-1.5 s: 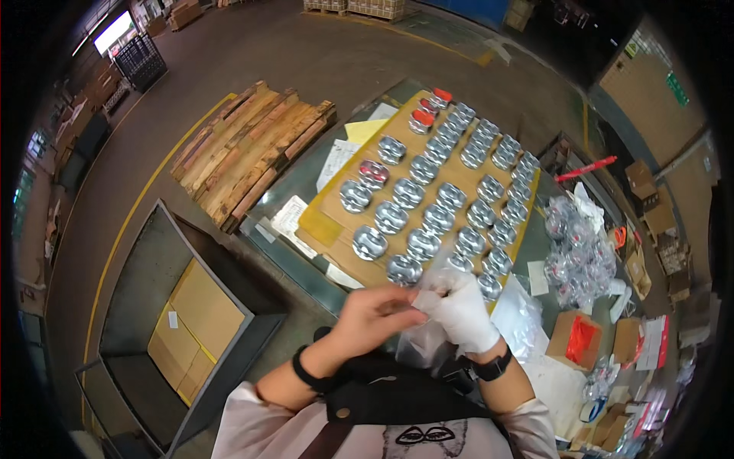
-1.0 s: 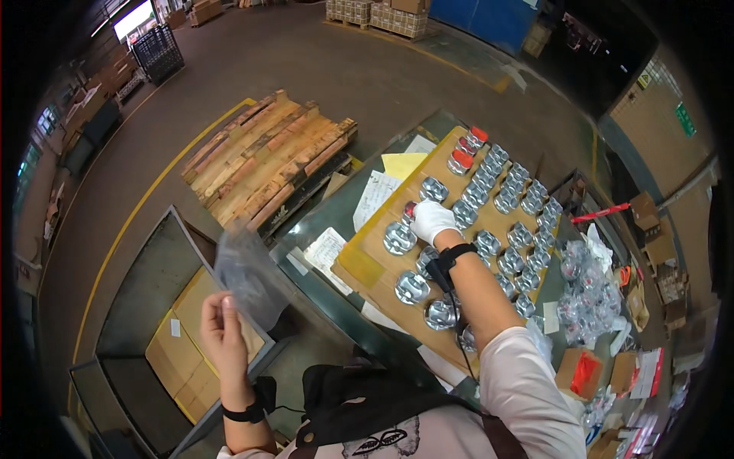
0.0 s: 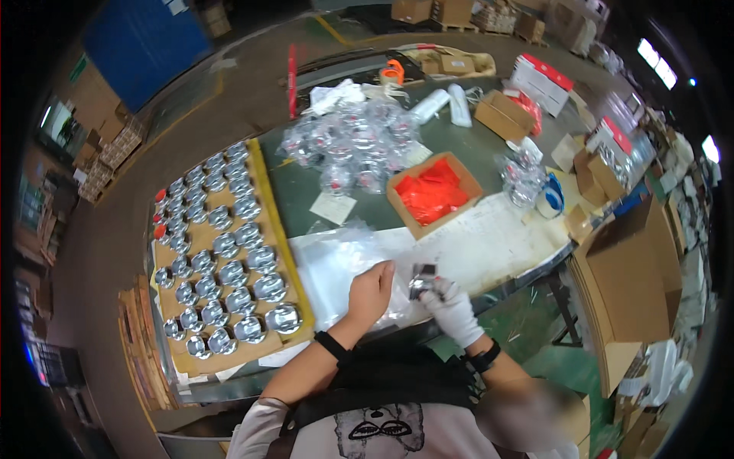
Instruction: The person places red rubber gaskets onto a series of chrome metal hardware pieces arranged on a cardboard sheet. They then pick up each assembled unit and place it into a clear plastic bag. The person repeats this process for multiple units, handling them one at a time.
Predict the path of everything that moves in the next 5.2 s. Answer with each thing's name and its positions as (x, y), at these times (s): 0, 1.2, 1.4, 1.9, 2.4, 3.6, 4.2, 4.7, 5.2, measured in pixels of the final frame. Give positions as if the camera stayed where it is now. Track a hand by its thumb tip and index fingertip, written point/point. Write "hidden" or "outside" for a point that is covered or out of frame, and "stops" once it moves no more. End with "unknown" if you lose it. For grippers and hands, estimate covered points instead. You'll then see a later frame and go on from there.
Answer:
chrome piston: (425, 282) (431, 264) (420, 266) (362, 114) hidden hidden hidden hidden hidden
chrome piston: (162, 233) (162, 233) (162, 233) (162, 233) (162, 233) (161, 228) (384, 280) (426, 270) (422, 271)
clear plastic bag: (397, 296) (423, 264) (417, 267) (362, 115) hidden hidden hidden hidden hidden
clear plastic bag: hidden hidden hidden (354, 274) (365, 267) (160, 308) (366, 266) (428, 282) (419, 268)
left hand: (394, 270)/(394, 269) (422, 285)/(416, 281) (429, 292)/(420, 280) (376, 271)/(360, 273) (368, 271)/(364, 270) (156, 327)/(158, 321) (370, 273)/(377, 272) (416, 259)/(421, 258) (417, 287)/(412, 286)
right hand: (424, 295)/(422, 286) (438, 274)/(432, 267) (434, 268)/(435, 263) (362, 122)/(366, 123) (366, 251)/(365, 249) (149, 238)/(153, 236) (390, 292)/(382, 280) (425, 273)/(425, 263) (434, 278)/(428, 267)

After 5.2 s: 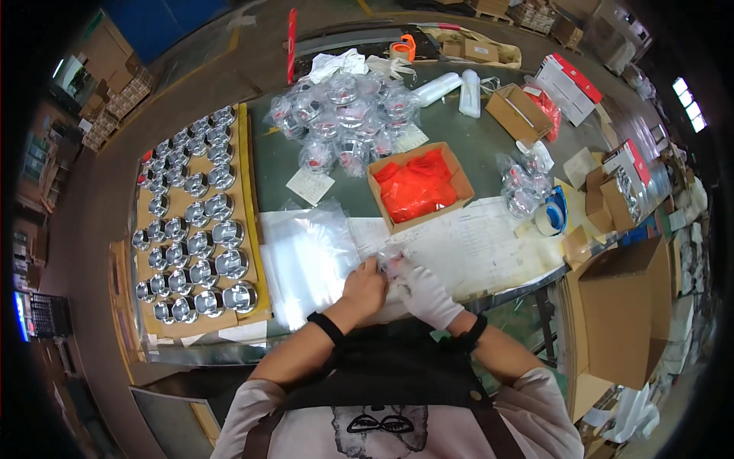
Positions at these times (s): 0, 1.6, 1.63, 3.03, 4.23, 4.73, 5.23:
chrome piston: (145, 180) (145, 180) (145, 180) (194, 200) (376, 263) (402, 262) (389, 269)
clear plastic bag: hidden (326, 253) (324, 252) (276, 201) (375, 267) (401, 272) (391, 265)
left hand: (384, 284)/(380, 282) (325, 257)/(316, 256) (322, 257)/(311, 254) (295, 223)/(300, 224) (384, 285)/(386, 274) (381, 259)/(389, 251) (394, 288)/(390, 278)
right hand: (403, 279)/(399, 266) (327, 233)/(338, 233) (323, 234)/(333, 234) (209, 245)/(209, 228) (383, 280)/(384, 270) (413, 270)/(422, 247) (409, 268)/(405, 263)

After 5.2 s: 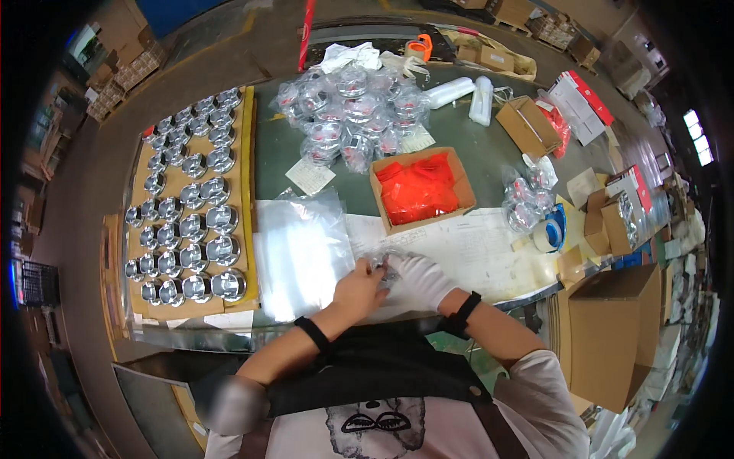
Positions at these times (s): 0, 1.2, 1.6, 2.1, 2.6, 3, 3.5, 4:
chrome piston: (149, 133) (149, 133) (149, 133) (149, 133) (162, 136) (108, 144) (384, 277) (427, 269)
clear plastic bag: hidden (319, 249) (330, 249) (123, 252) (119, 354) (105, 249) (397, 266) (431, 267)
left hand: (385, 290)/(382, 279) (323, 241)/(318, 239) (331, 246)/(322, 235) (109, 282)/(109, 274) (109, 369)/(115, 367) (107, 259)/(110, 251) (389, 253)/(393, 258) (407, 236)/(410, 239)
right hand: (401, 271)/(398, 265) (359, 216)/(366, 212) (344, 221)/(348, 222) (143, 131)/(150, 134) (159, 138)/(163, 134) (116, 142)/(113, 138) (379, 250)/(383, 220) (437, 289)/(443, 251)

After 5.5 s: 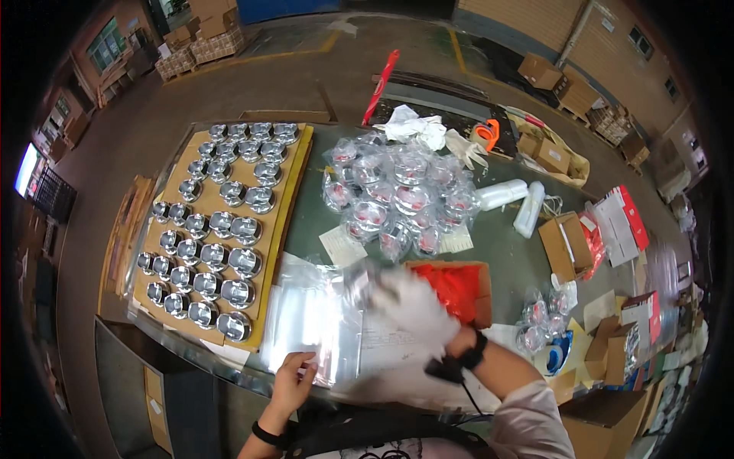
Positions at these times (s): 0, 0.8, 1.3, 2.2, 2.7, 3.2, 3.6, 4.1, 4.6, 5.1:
cardboard box of red packets: (452, 294) (452, 294) (401, 327) (404, 330) stops
bunch of red packets: hidden hidden hidden (422, 321) (402, 327) (403, 319) (400, 322) (303, 363) (190, 355) (184, 339)
small red packet: hidden hidden hidden hidden hidden hidden hidden (390, 309) (235, 321) hidden
left hand: (315, 367)/(314, 356) (342, 337)/(328, 325) (363, 369)/(360, 352) (379, 352)/(377, 343) (405, 305)/(414, 303) (386, 298)/(417, 298) (400, 310)/(410, 299) (299, 355)/(311, 338) (189, 346)/(196, 343) (184, 337)/(197, 337)
right hand: (372, 296)/(373, 277) (441, 336)/(442, 326) (409, 334)/(424, 315) (435, 322)/(436, 309) (409, 323)/(409, 306) (402, 322)/(415, 300) (415, 330)/(440, 304) (382, 325)/(386, 312) (225, 325)/(228, 311) (212, 309)/(212, 303)

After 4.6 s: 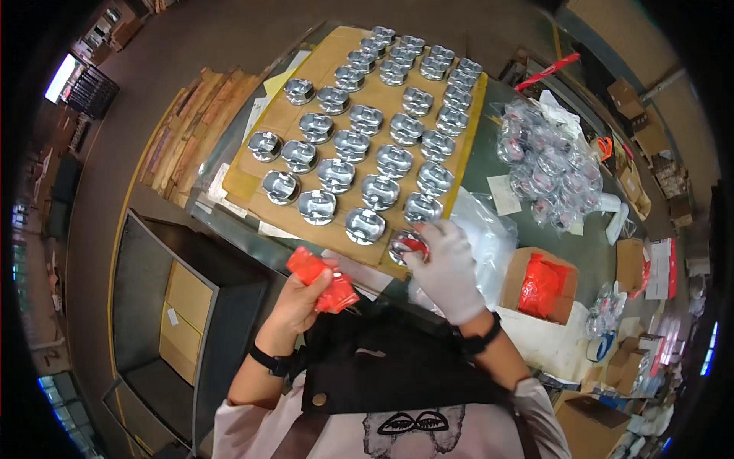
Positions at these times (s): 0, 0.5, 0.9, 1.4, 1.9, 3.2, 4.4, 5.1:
bunch of red packets: (323, 281) (318, 259) (328, 244) (345, 206) (368, 211) (386, 183) (369, 146) (381, 131)
small red packet: hidden (375, 232) (361, 226) stops
small red packet: hidden hidden (358, 234) (377, 185) stops
left hand: (327, 268)/(334, 265) (326, 256)/(337, 258) (344, 244)/(350, 245) (359, 203)/(367, 210) (381, 214)/(391, 214) (391, 178)/(398, 181) (379, 140)/(385, 143) (390, 126)/(392, 131)
right hand: (412, 247)/(422, 232) (385, 226)/(386, 218) (354, 236)/(363, 228) (372, 224)/(382, 215) (431, 205)/(433, 190) (425, 176)/(428, 158) (399, 127)/(405, 124) (419, 117)/(422, 114)

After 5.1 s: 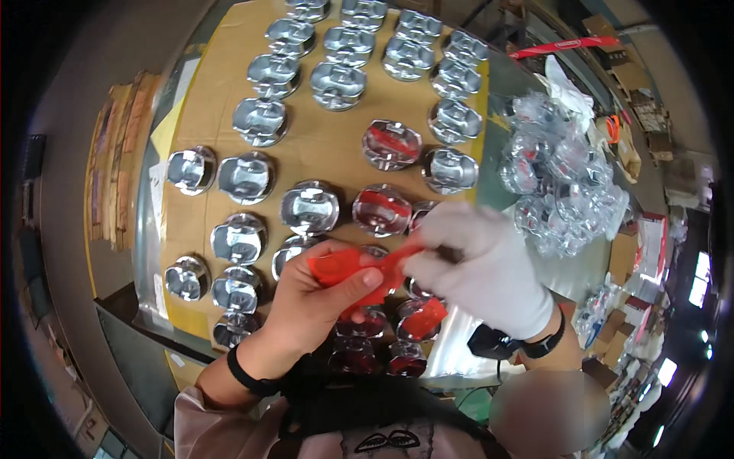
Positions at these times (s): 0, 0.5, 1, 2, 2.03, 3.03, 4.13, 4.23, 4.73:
bunch of red packets: (353, 275) (359, 261) (355, 237) (368, 194) (368, 193) (341, 170) (329, 176) (320, 175) (276, 141)
small red packet: (401, 257) (454, 169) (454, 169) (454, 169) (454, 169) (454, 169) (454, 169) (454, 169) hidden
small red packet: hidden hidden (459, 116) (458, 95) (458, 94) (458, 94) hidden hidden hidden
small red packet: hidden hidden hidden (392, 151) (392, 151) (403, 30) stops
small red packet: hidden hidden hidden hidden hidden (426, 11) outside stops
small red packet: hidden hidden hidden hidden hidden hidden (331, 92) (353, 0) outside
left hand: (368, 270)/(370, 260) (370, 262)/(374, 235) (352, 240)/(360, 205) (389, 192)/(382, 191) (392, 197)/(383, 196) (354, 164)/(354, 154) (342, 156)/(330, 146) (327, 155)/(319, 145) (278, 122)/(274, 75)
right hand: (419, 251)/(421, 231) (434, 216)/(436, 191) (470, 120)/(474, 113) (424, 111)/(419, 86) (406, 142)/(396, 115) (446, 9)/(444, 9) (362, 93)/(355, 84) (369, 5)/(366, 1) (306, 131)/(323, 109)

